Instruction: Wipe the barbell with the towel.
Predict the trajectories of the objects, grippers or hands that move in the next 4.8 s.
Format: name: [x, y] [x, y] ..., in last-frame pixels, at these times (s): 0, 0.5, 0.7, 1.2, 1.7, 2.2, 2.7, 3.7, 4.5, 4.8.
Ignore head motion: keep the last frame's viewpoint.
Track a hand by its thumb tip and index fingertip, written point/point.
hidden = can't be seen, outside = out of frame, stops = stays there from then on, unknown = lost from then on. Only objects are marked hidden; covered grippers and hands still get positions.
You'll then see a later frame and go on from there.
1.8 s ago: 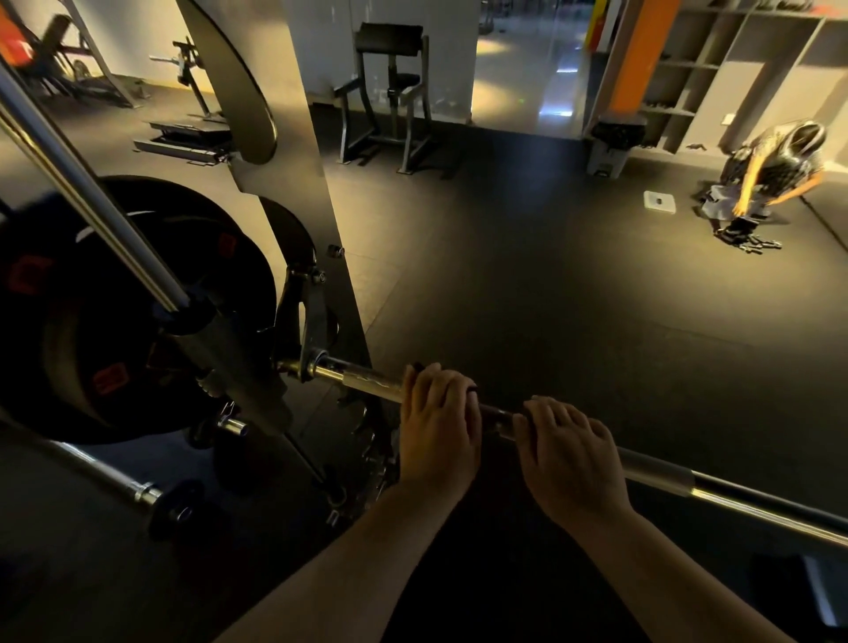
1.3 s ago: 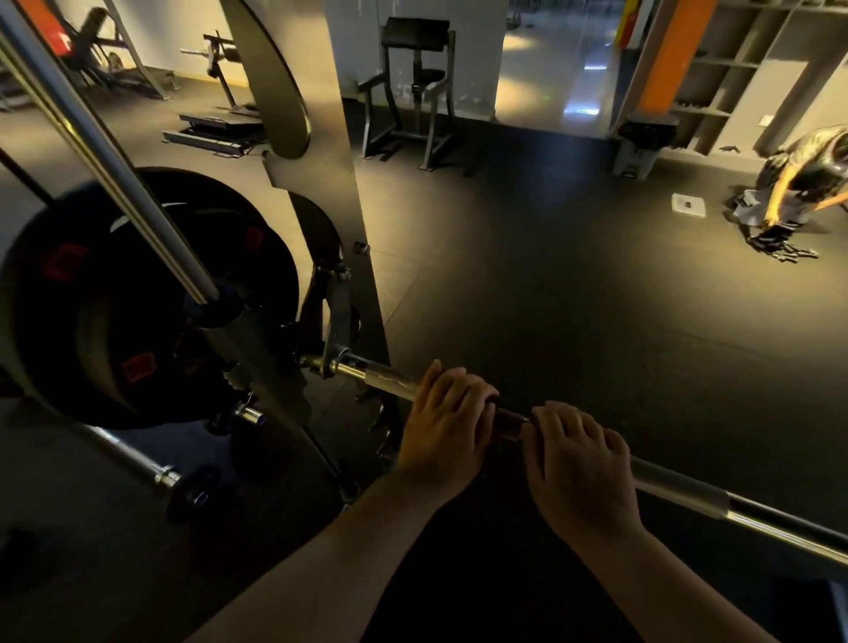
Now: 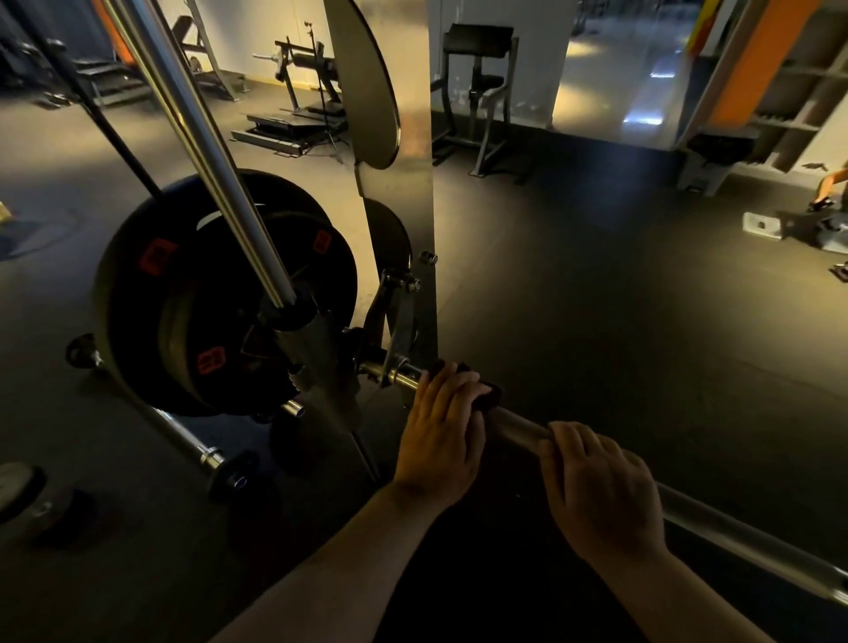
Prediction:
left hand: [475, 410]/[482, 387] [481, 399]/[473, 386] [485, 389]/[483, 386] [517, 428]/[517, 405] [493, 412]/[492, 391] [465, 395]/[456, 373] [474, 369]/[466, 378] [488, 375]/[474, 385] [464, 409]/[459, 374] [499, 414]/[493, 384]
right hand: [543, 456]/[553, 442] [544, 448]/[554, 440] [543, 452]/[553, 437] [546, 469]/[559, 436] [548, 467]/[558, 441] [548, 465]/[559, 440] [546, 466]/[559, 441] [546, 463]/[559, 437] [548, 465]/[562, 436] [546, 481]/[563, 440]

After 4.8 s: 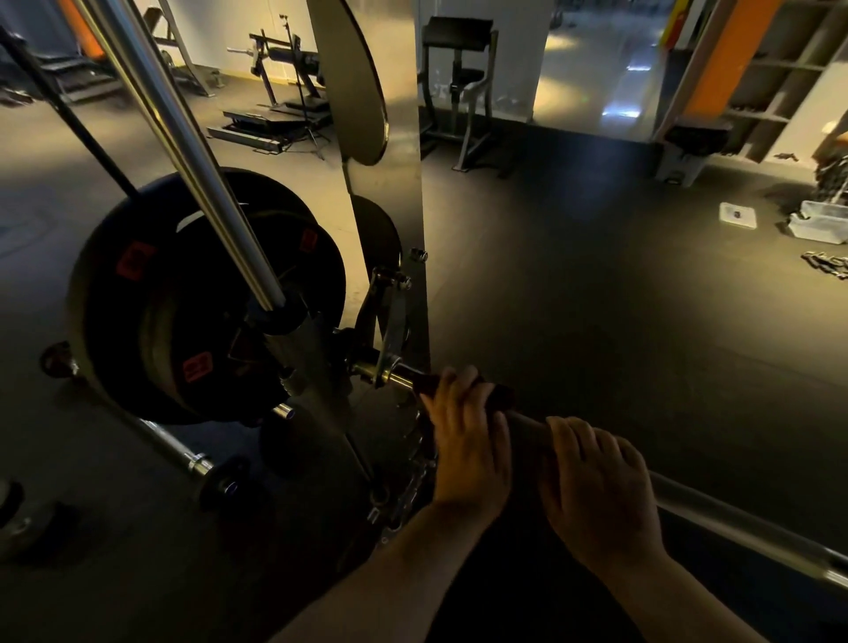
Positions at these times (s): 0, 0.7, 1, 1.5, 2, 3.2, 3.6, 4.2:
small dark red towel: [469, 395] [443, 376] [494, 406] [457, 387] [473, 394] [551, 435] [556, 440] [534, 427]
left hand: [494, 411]/[486, 381] [448, 380]/[443, 366] [522, 415]/[516, 399] [468, 386]/[463, 381] [484, 394]/[479, 386] [586, 467]/[569, 430] [596, 447]/[580, 428] [567, 447]/[555, 419]
right hand: [542, 475]/[558, 433] [542, 458]/[555, 426] [540, 471]/[557, 430] [542, 464]/[561, 419] [562, 468]/[578, 416] [587, 495]/[608, 461] [585, 491]/[605, 461] [593, 496]/[607, 459]

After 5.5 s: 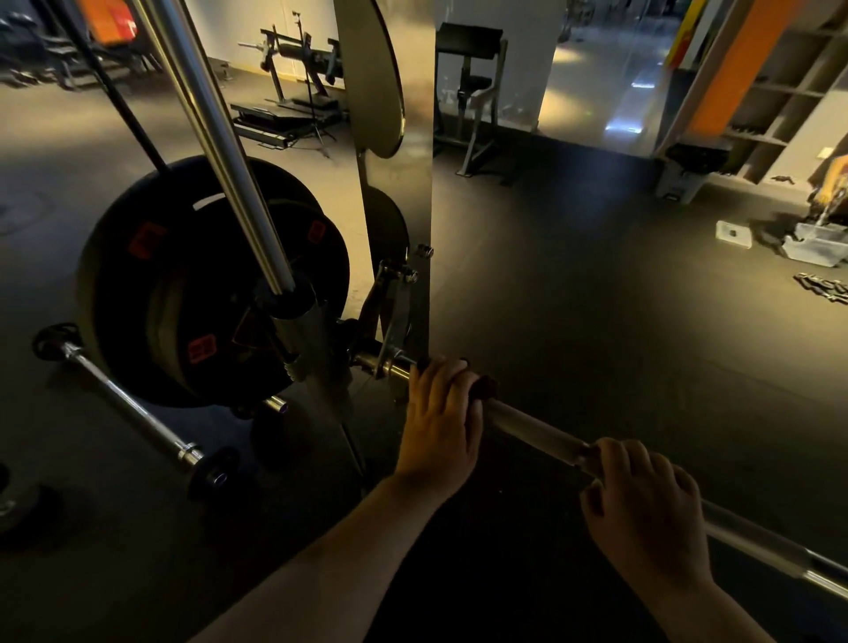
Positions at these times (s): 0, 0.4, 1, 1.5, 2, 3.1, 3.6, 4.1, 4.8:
small dark red towel: [460, 384] [468, 391] [485, 399] [489, 401] [520, 413] [639, 473] [645, 471] [643, 467] [696, 504]
left hand: [474, 400]/[471, 372] [485, 412]/[483, 381] [493, 420]/[497, 389] [501, 413]/[500, 389] [531, 421]/[527, 401] [657, 486]/[647, 461] [655, 493]/[645, 460] [653, 477]/[638, 451] [701, 519]/[682, 476]
right hand: [581, 500]/[595, 456] [582, 496]/[594, 452] [586, 501]/[596, 456] [586, 501]/[601, 443] [614, 499]/[621, 452] [693, 531]/[691, 486] [736, 527]/[725, 512] [746, 522]/[731, 531] [749, 530]/[742, 536]

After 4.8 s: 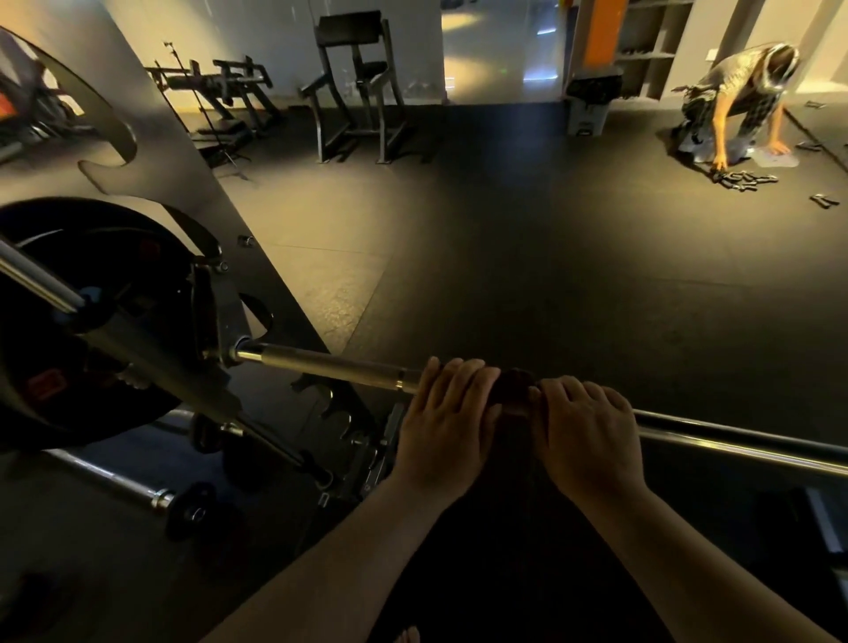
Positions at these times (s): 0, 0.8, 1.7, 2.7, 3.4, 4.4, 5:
small dark red towel: [493, 390] [446, 376] [354, 362] [285, 347] [299, 350] [315, 347] [370, 362]
left hand: [491, 401]/[485, 371] [450, 393]/[452, 364] [359, 372]/[360, 347] [283, 358]/[284, 337] [305, 359]/[306, 339] [314, 350]/[319, 343] [396, 366]/[396, 358]
right hand: [533, 398]/[540, 406] [533, 408]/[552, 384] [455, 404]/[466, 376] [439, 402]/[451, 376] [422, 391]/[440, 382] [426, 397]/[441, 370] [424, 420]/[445, 373]

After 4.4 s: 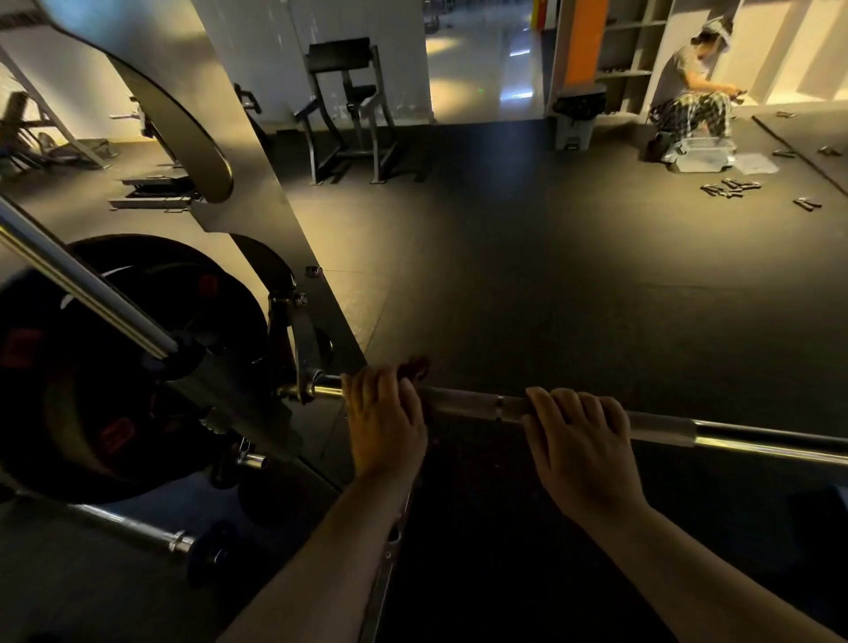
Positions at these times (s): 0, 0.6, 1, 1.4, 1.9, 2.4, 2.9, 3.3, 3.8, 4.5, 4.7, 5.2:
small dark red towel: [399, 378] [463, 391] [482, 395] [436, 391] [459, 393] [473, 391] [504, 395] [523, 396] [593, 405] [659, 415] [698, 425] [722, 412]
left hand: [401, 382]/[400, 373] [495, 394]/[486, 386] [510, 380]/[499, 387] [436, 405]/[434, 375] [463, 416]/[459, 382] [480, 411]/[473, 386] [529, 398]/[522, 392] [559, 366]/[544, 392] [624, 421]/[600, 397] [669, 432]/[636, 400] [716, 463]/[686, 409] [709, 425]/[686, 377]
right hand: [527, 425]/[534, 395] [521, 448]/[538, 398] [524, 436]/[530, 396] [528, 433]/[536, 395] [527, 449]/[540, 394] [522, 444]/[535, 391] [567, 440]/[578, 399] [617, 436]/[623, 408] [672, 479]/[681, 417] [699, 499]/[709, 421] [694, 490]/[707, 420] [675, 486]/[689, 390]

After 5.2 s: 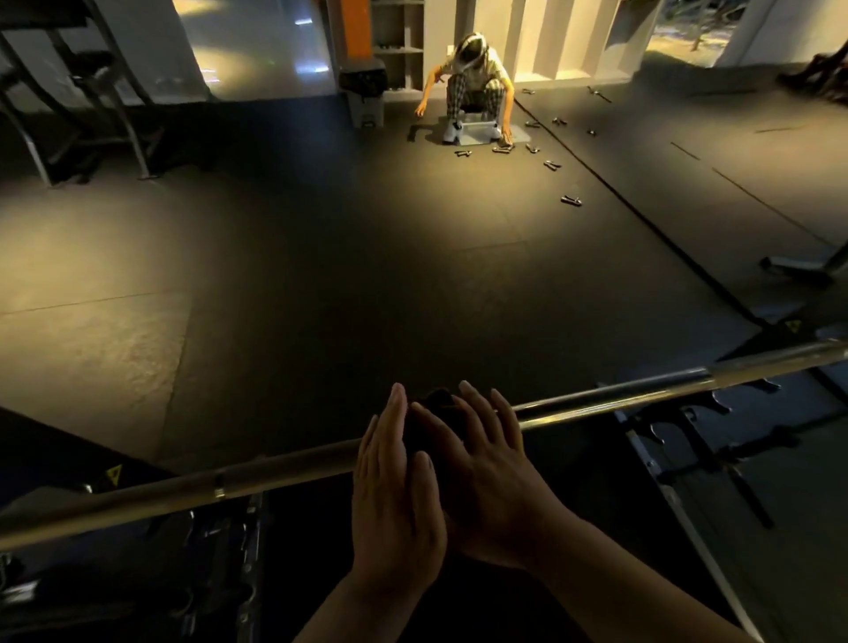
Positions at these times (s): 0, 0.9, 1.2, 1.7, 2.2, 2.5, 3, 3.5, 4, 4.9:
small dark red towel: [440, 416] [485, 418] [494, 417] [596, 388] [663, 375] [638, 380] [652, 377] [658, 375] [677, 367] [738, 360]
left hand: [416, 446]/[401, 392] [415, 445]/[408, 423] [469, 438]/[448, 420] [522, 422]/[508, 406] [526, 417]/[509, 397] [534, 407]/[508, 382] [546, 399]/[525, 379] [568, 400]/[542, 379] [634, 387]/[608, 370] [684, 376]/[647, 364]
right hand: [407, 511]/[412, 401] [495, 432]/[486, 404] [481, 460]/[478, 411] [572, 433]/[565, 391] [644, 394]/[631, 374] [626, 411]/[612, 381] [636, 396]/[622, 377] [623, 406]/[611, 379] [661, 417]/[648, 372] [738, 385]/[713, 364]

